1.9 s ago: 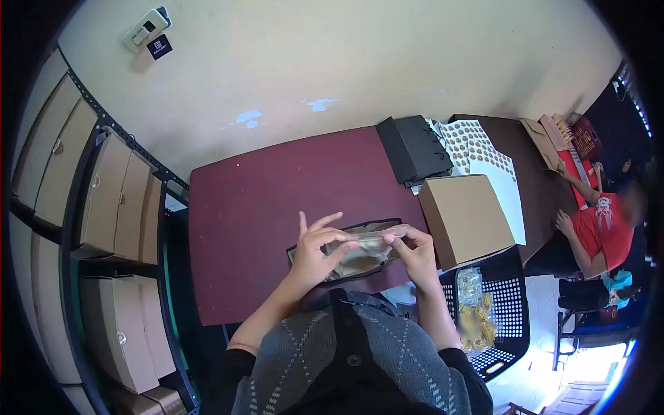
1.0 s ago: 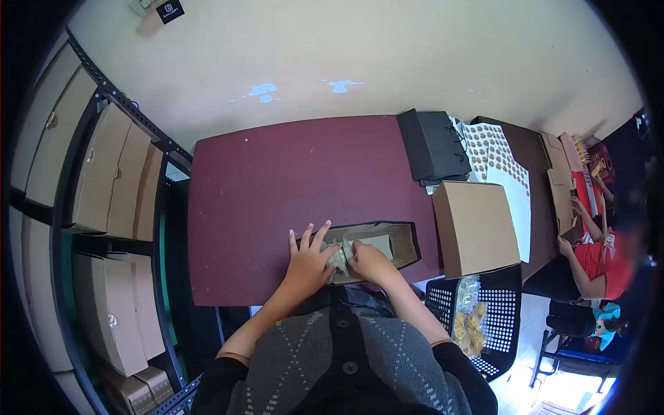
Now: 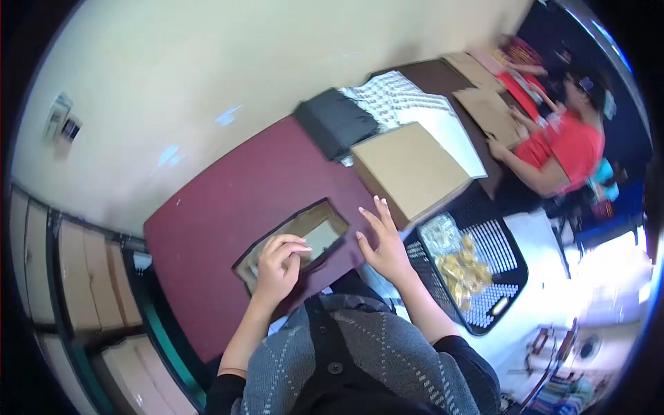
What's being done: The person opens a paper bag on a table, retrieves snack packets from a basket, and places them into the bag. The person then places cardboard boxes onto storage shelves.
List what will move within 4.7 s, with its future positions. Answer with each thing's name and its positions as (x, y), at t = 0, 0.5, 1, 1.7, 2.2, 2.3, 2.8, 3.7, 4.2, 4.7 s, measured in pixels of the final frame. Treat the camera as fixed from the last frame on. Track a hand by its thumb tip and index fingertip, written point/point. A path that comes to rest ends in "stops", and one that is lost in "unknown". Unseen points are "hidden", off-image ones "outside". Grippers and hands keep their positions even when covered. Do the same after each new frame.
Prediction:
clear zip packet of white snacks: hidden hidden hidden hidden (459, 250) (459, 245) (382, 226) (266, 260) (277, 239) (267, 252)
left hand: (298, 256)/(308, 251) (405, 261)/(412, 266) (455, 228)/(459, 231) (432, 244)/(429, 250) (452, 245)/(453, 254) (455, 245)/(456, 249) (400, 250)/(395, 232) (267, 272)/(261, 253) (270, 253)/(268, 233) (256, 262)/(255, 246)
right hand: (361, 238)/(363, 212) (455, 274)/(462, 259) (468, 268)/(470, 264) (439, 235)/(442, 233) (457, 259)/(462, 262) (456, 259)/(464, 263) (407, 267)/(429, 236) (273, 265)/(267, 250) (287, 239)/(279, 236) (277, 252)/(269, 248)

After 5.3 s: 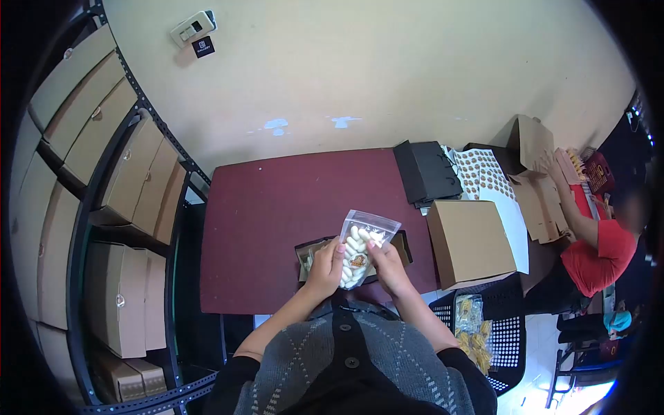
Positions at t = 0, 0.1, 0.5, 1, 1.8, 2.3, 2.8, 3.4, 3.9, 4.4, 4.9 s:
clear zip packet of white snacks: (362, 247) (364, 249) (362, 265) (390, 220) (388, 262) (419, 231) (390, 238) (380, 253) (364, 257) (357, 262) (361, 255)
left hand: (341, 245)/(348, 241) (344, 244)/(351, 242) (364, 239)/(362, 236) (358, 209)/(362, 200) (389, 248)/(395, 246) (361, 226)/(373, 221) (349, 272)/(360, 259) (352, 276)/(360, 263) (336, 271)/(338, 263) (318, 273)/(328, 259) (308, 270)/(317, 255)
right hand: (367, 243)/(358, 236) (378, 234)/(370, 231) (377, 243)/(371, 240) (404, 228)/(399, 209) (401, 251)/(402, 243) (434, 230)/(429, 225) (405, 248)/(410, 246) (389, 259)/(393, 255) (371, 263)/(371, 260) (361, 254)/(372, 252) (337, 254)/(342, 249)

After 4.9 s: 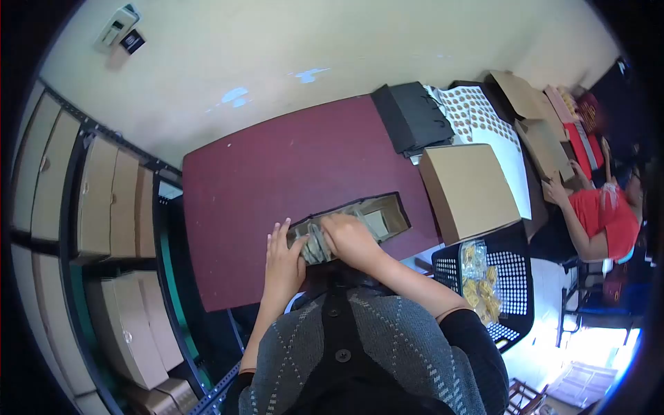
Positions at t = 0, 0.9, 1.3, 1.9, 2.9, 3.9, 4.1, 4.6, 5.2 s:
clear zip packet of white snacks: hidden hidden hidden hidden (496, 275) (414, 228) (379, 234) (316, 210) (329, 178)
left hand: (298, 256)/(305, 238) (388, 280)/(388, 253) (468, 286)/(481, 265) (450, 251)/(447, 252) (490, 266)/(487, 266) (406, 243)/(403, 223) (376, 254)/(368, 227) (305, 222)/(304, 210) (310, 186)/(314, 181)
right hand: (327, 232)/(332, 225) (414, 271)/(421, 251) (487, 296)/(496, 286) (466, 282)/(465, 279) (500, 281)/(498, 279) (426, 241)/(421, 222) (394, 241)/(385, 225) (319, 217)/(312, 201) (334, 185)/(333, 159)

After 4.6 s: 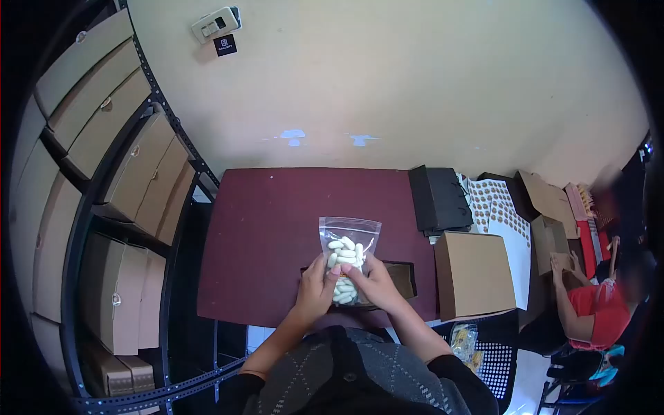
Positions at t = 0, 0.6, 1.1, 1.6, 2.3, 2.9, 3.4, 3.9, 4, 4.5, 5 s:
clear zip packet of white snacks: (347, 258) (363, 231) (363, 251) (363, 269) (377, 278) (413, 256) (401, 272) (387, 281) (385, 288) (385, 284) (390, 287)
left hand: (335, 265)/(335, 256) (346, 238)/(349, 234) (363, 247)/(360, 236) (352, 237)/(365, 242) (373, 269)/(380, 259) (362, 261)/(371, 260) (379, 303)/(379, 296) (376, 299)/(380, 292) (372, 294)/(378, 287) (342, 286)/(349, 283) (304, 301)/(308, 295)
right hand: (348, 264)/(344, 250) (366, 242)/(369, 221) (375, 246)/(374, 242) (385, 257)/(382, 255) (381, 262)/(389, 248) (435, 245)/(429, 244) (412, 270)/(413, 269) (393, 289)/(398, 288) (394, 292)/(399, 287) (384, 291)/(388, 275) (349, 297)/(351, 287)

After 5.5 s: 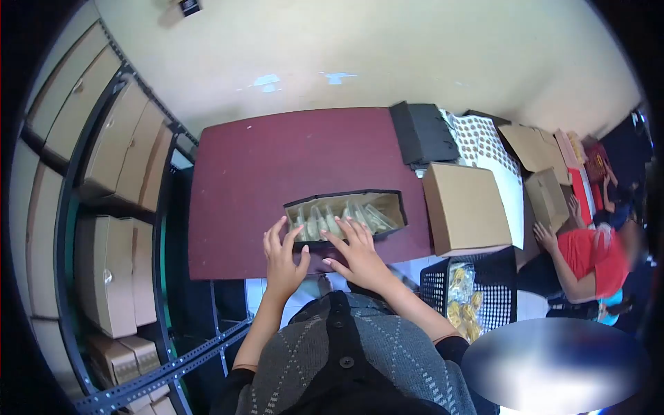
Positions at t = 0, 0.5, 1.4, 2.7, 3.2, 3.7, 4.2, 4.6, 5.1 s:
clear zip packet of white snacks: hidden hidden (452, 269) (348, 195) (314, 173) (323, 176) (329, 182) (331, 197) (319, 207)
left hand: (306, 250)/(302, 230) (444, 277)/(454, 272) (437, 281)/(435, 278) (350, 196)/(346, 180) (309, 172)/(300, 154) (309, 174)/(311, 160) (311, 179)/(316, 167) (323, 194)/(325, 177) (305, 181)/(316, 193)
right hand: (329, 262)/(327, 232) (455, 275)/(463, 263) (452, 268)/(448, 268) (356, 203)/(362, 178) (333, 166)/(326, 155) (333, 174)/(334, 161) (319, 193)/(337, 160) (352, 175)/(349, 177) (341, 190)/(338, 193)

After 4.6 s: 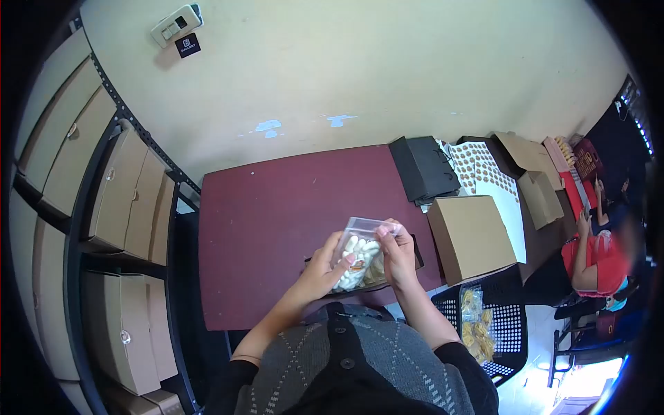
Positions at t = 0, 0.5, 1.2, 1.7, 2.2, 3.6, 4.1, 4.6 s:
clear zip packet of white snacks: (360, 255) (353, 269) (367, 260) (420, 239) (412, 245) (387, 249) (392, 250) (398, 254)
left hand: (353, 254)/(351, 235) (340, 247)/(348, 255) (361, 256)/(367, 249) (366, 243)/(375, 230) (401, 283)/(405, 267) (359, 279)/(365, 271) (316, 273)/(317, 264) (312, 277)/(315, 263)
right hand: (378, 233)/(375, 234) (372, 251)/(369, 253) (373, 255)/(375, 243) (438, 236)/(431, 235) (431, 250)/(430, 248) (386, 260)/(392, 243) (372, 263)/(378, 260) (348, 271)/(341, 259)

